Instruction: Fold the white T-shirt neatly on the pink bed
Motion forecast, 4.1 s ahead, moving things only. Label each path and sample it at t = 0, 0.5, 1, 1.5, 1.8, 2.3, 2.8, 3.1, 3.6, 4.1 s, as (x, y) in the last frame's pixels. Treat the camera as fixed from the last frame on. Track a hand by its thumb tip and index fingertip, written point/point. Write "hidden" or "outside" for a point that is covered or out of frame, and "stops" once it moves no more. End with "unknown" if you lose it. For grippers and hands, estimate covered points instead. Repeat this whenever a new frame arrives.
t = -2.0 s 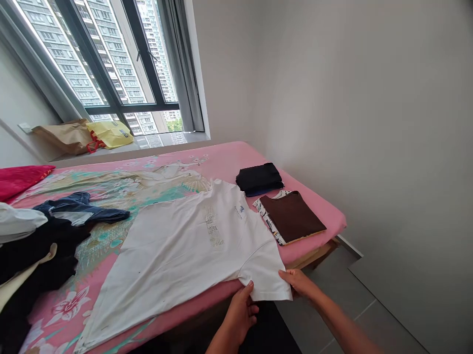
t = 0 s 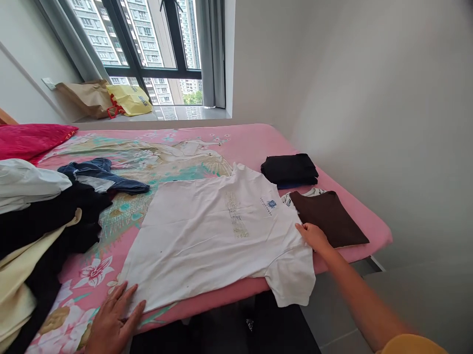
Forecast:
white T-shirt: (214, 234) (221, 233) (220, 236) (219, 243) (219, 243) (219, 243) (219, 243) (218, 239) (214, 235) (215, 234)
left hand: (141, 306)/(138, 287) (112, 320)/(126, 303) (102, 348)/(117, 324) (159, 258)/(173, 248) (165, 227)/(168, 217) (173, 213)/(173, 206) (164, 193)/(163, 188) (165, 190)/(166, 188) (161, 187)/(162, 188) (160, 187)/(160, 189)
right hand: (297, 224)/(300, 234) (303, 280)/(302, 285) (319, 293)/(320, 304) (266, 235)/(259, 230) (257, 235)/(253, 222) (256, 235)/(253, 221) (256, 237)/(252, 222) (256, 235)/(253, 220) (233, 215)/(228, 211) (232, 188)/(237, 180)

